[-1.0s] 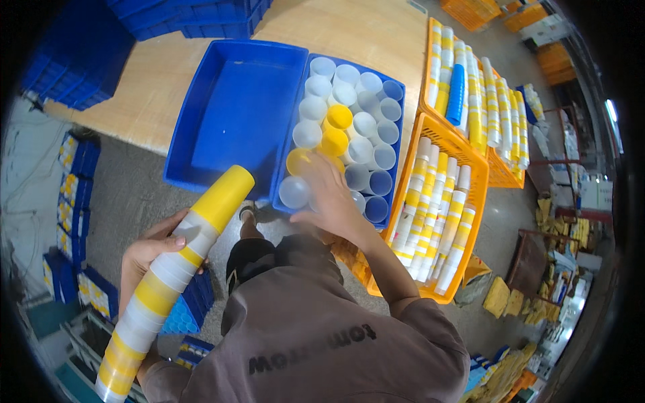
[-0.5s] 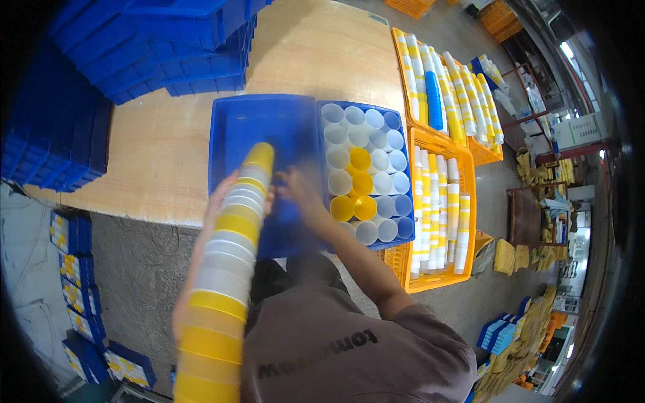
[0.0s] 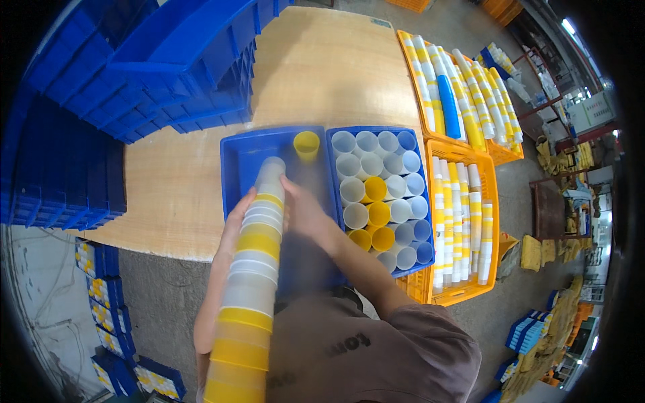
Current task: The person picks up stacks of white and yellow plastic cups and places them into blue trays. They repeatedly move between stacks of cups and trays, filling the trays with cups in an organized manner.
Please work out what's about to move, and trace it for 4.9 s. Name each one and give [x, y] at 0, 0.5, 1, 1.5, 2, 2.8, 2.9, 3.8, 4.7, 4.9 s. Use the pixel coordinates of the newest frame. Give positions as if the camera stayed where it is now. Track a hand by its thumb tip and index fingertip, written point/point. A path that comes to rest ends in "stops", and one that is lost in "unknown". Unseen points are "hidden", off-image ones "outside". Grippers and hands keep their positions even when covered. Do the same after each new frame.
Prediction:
stack of white and yellow cups: [252, 270] [239, 262] [234, 268] [229, 271] [245, 275] [244, 282] [239, 287] [240, 296] [230, 304] [230, 305]
translucent plastic cup: [271, 171] [283, 145] stops
white plastic cup: hidden [246, 169] [270, 167] [271, 178] [260, 147] stops
yellow plastic cup: hidden [244, 187] [243, 172] [234, 154] stops
translucent plastic cup: hidden hidden hidden [234, 187] [261, 185] [308, 174] stops
translucent plastic cup: hidden hidden hidden hidden hidden [267, 183] [274, 182] [285, 167] stops
white plastic cup: hidden hidden hidden hidden hidden hidden [257, 194] [259, 171] stops
yellow plastic cup: hidden hidden hidden hidden hidden hidden hidden [261, 217] [311, 197] [311, 197]
white plastic cup: hidden hidden hidden hidden hidden hidden hidden hidden [243, 217] [252, 199]
left hand: [250, 184]/[276, 192] [232, 184]/[255, 192] [229, 196]/[246, 202] [221, 200]/[242, 206] [243, 200]/[258, 201] [259, 208]/[268, 221] [248, 207]/[262, 219] [250, 243]/[261, 253] [218, 257]/[246, 269] [222, 273]/[246, 284]
right hand: [292, 166]/[268, 180] [256, 160]/[240, 176] [253, 159]/[237, 176] [271, 185]/[285, 166] [268, 180]/[251, 193] [267, 175]/[257, 185] [274, 174]/[261, 184] [264, 206]/[259, 208] [252, 215]/[239, 227] [241, 233]/[233, 240]

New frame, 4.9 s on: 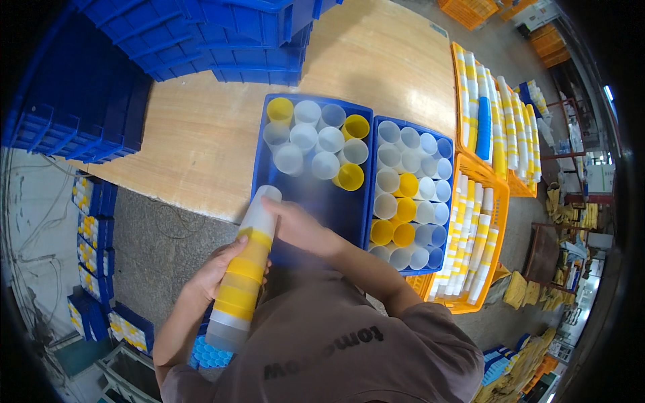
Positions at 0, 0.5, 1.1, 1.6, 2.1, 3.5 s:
stack of white and yellow cups: [244, 270] [257, 271] [286, 248] [263, 267] [265, 243] [285, 241]
translucent plastic cup: [264, 205] hidden hidden hidden hidden [272, 167]
yellow plastic cup: hidden [271, 169] [271, 169] [271, 169] [276, 158] [297, 191]
translucent plastic cup: hidden [274, 223] [345, 200] [350, 202] stops
translucent plastic cup: hidden hidden [298, 204] [325, 193] stops
yellow plastic cup: hidden hidden hidden [274, 228] [269, 201] [269, 194]
left hand: [244, 234]/[265, 251] [252, 242]/[274, 254] [287, 216]/[303, 230] [258, 241]/[278, 252] [256, 217]/[277, 226] [253, 245]/[268, 231]
right hand: [271, 196]/[258, 201] [295, 181]/[295, 170] [344, 216]/[342, 208] [284, 191]/[280, 185] [274, 184]/[278, 176] [339, 243]/[352, 217]

